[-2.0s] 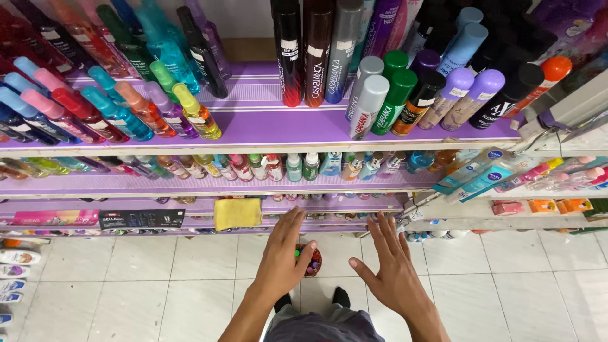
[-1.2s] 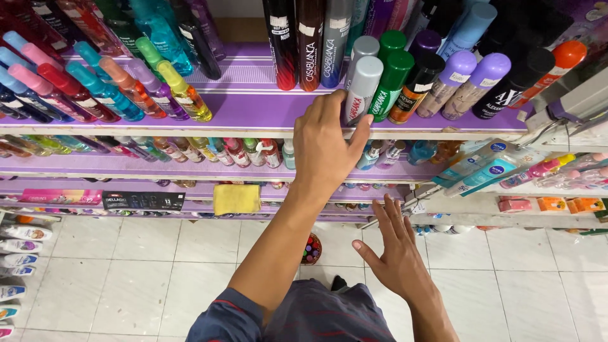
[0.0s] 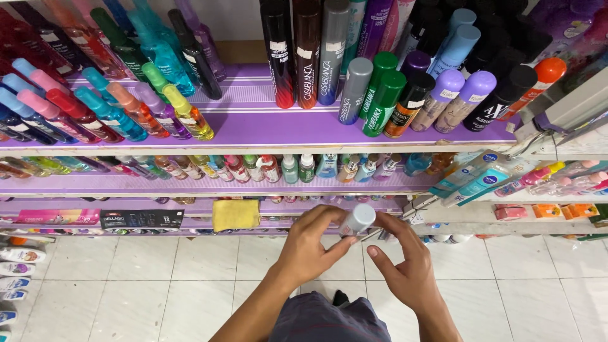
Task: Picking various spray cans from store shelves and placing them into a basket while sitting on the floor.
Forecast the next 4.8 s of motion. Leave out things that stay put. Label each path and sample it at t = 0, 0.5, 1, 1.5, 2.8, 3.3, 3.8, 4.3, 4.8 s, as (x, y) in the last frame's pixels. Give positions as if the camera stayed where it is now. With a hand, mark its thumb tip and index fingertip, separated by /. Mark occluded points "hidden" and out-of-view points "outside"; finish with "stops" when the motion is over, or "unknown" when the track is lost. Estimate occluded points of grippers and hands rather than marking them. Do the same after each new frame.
light silver Casablanca spray can: (357, 220) (364, 246) (373, 250) (382, 253) (366, 252) (341, 247) (323, 254) (320, 262) (351, 260)
dark grey Casablanca spray can: (354, 91) (354, 91) (354, 91) (354, 91) (301, 132) (260, 206) (251, 247) (260, 245) (290, 248)
left hand: (352, 239)/(347, 218) (359, 262)/(353, 241) (345, 221)/(342, 196) (346, 121)/(334, 93) (316, 146)/(299, 118) (285, 219)/(278, 189) (265, 261)/(262, 235) (271, 261)/(267, 233) (297, 264)/(289, 240)
right hand: (370, 250)/(378, 216) (364, 261)/(372, 235) (370, 264)/(382, 241) (378, 267)/(391, 245) (363, 267)/(373, 246) (339, 261)/(350, 238) (318, 265)/(331, 245) (315, 274)/(327, 253) (347, 273)/(357, 253)

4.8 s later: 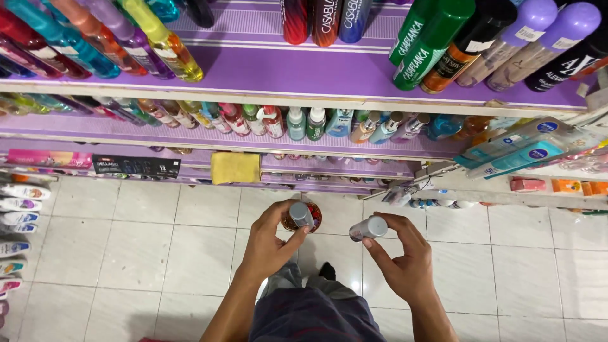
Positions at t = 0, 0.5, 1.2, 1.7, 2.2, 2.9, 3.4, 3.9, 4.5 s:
light silver Casablanca spray can: (369, 228) (353, 209) (327, 193) (322, 194) (317, 202) (315, 202) (314, 203) (314, 200) (307, 200)
dark grey Casablanca spray can: (301, 215) (306, 205) (304, 194) (303, 196) (305, 204) (308, 214) stops
left hand: (307, 229)/(299, 203) (310, 215)/(303, 197) (306, 201)/(302, 186) (303, 202)/(302, 190) (305, 209)/(303, 198) (308, 218)/(303, 210) (307, 217)/(302, 206) (312, 205)/(311, 197) (305, 207)/(306, 197)
right hand: (364, 242)/(376, 220) (351, 217)/(357, 204) (325, 197)/(329, 188) (320, 198)/(323, 189) (316, 207)/(317, 198) (315, 206)/(316, 198) (315, 207)/(315, 199) (314, 204)/(316, 196) (311, 203)/(315, 194)

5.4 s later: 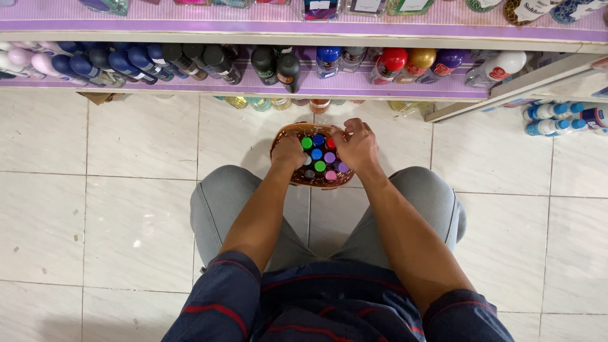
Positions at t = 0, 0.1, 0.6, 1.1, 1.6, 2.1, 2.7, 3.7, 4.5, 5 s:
brown wicker basket: (313, 156) (313, 156) (313, 156) (313, 155) (314, 156) (314, 156) (319, 153) (311, 185) stops
left hand: (305, 155)/(291, 142) (304, 154)/(290, 141) (304, 149)/(289, 143) (305, 150)/(297, 152) (311, 147)/(297, 142) (308, 146)/(301, 136) (312, 147)/(306, 136) (310, 152)/(301, 126) outside unknown
right hand: (336, 134)/(345, 127) (337, 134)/(346, 127) (345, 142)/(352, 131) (358, 149)/(352, 146) (360, 149)/(354, 143) (360, 153)/(357, 148) (366, 147)/(362, 148) (343, 163)/(360, 138) outside unknown

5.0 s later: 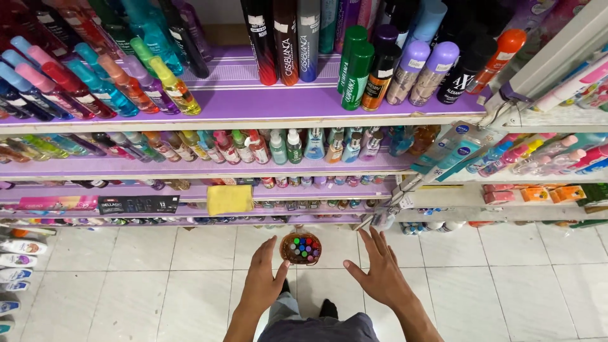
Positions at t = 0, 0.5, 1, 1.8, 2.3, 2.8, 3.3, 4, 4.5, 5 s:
green Casablanca spray can: (356, 76) (356, 76) (356, 76) (369, 74) (348, 109) (350, 187) (360, 197) (368, 198) (376, 201) (376, 202)
green Casablanca spray can: (350, 55) (350, 55) (350, 55) (350, 55) (350, 55) (350, 55) (350, 55) (350, 55) (350, 55) (367, 60)
left hand: (288, 264)/(276, 238) (272, 232)/(266, 207) (317, 176)/(319, 157) (369, 94)/(355, 75) (352, 132)/(342, 113) (348, 205)/(341, 187) (358, 212)/(352, 192) (349, 163)/(348, 142) (362, 91)/(350, 66) (372, 79)/(352, 51)
right hand: (346, 265)/(360, 231) (315, 242)/(337, 208) (342, 228)/(360, 192) (358, 229)/(374, 190) (356, 226)/(370, 187) (360, 215)/(367, 186) (361, 212)/(367, 190) (366, 207)/(373, 191) (376, 213)/(382, 193) (376, 214)/(382, 195)

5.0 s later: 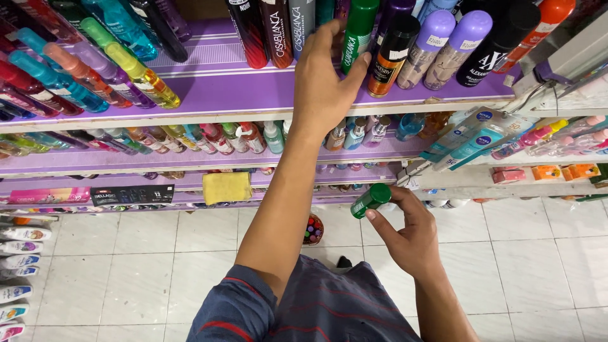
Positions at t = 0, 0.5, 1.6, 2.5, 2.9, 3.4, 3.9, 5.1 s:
green Casablanca spray can: (371, 200) (364, 202) (280, 223) (314, 225) (304, 213) (303, 206) (307, 213) (309, 212)
green Casablanca spray can: (357, 35) (335, 49) (221, 220) (277, 223) (287, 209) (287, 203) (293, 214) hidden
left hand: (364, 59)/(339, 24) (342, 75)/(327, 46) (244, 234)/(236, 208) (291, 240)/(284, 221) (294, 225)/(293, 210) (293, 213)/(293, 201) (294, 223)/(293, 215) (292, 230)/(291, 229)
right hand: (369, 215)/(376, 193) (364, 217)/(370, 195) (282, 237)/(287, 216) (317, 236)/(316, 220) (306, 221)/(305, 209) (305, 211)/(304, 202) (307, 218)/(306, 208) (309, 215)/(310, 207)

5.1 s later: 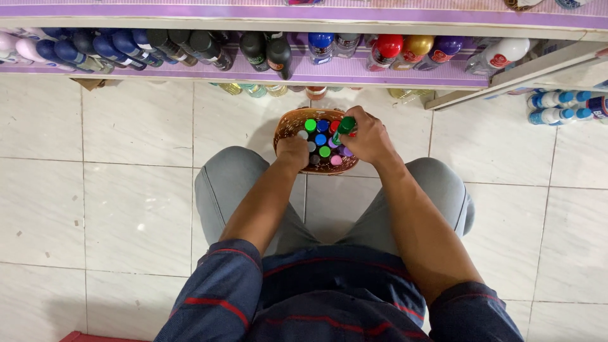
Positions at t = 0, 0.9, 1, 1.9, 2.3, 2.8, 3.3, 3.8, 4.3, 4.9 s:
green Casablanca spray can: (343, 129) (342, 127) (341, 125) (310, 109) (307, 113) hidden hidden hidden hidden hidden
left hand: (300, 154)/(298, 153) (321, 144)/(311, 137) (328, 140)/(325, 121) (312, 122)/(309, 103) (308, 126)/(304, 108) (300, 135)/(299, 127) (303, 139)/(305, 141) (306, 144)/(299, 128) (306, 141)/(305, 123) (307, 146)/(304, 129)
right hand: (342, 137)/(347, 119) (340, 138)/(345, 118) (339, 136)/(344, 117) (346, 143)/(356, 131) (348, 135)/(360, 128) (349, 137)/(365, 129) (351, 139)/(364, 129) (350, 139)/(363, 127) (351, 139)/(364, 128) (352, 143)/(364, 132)

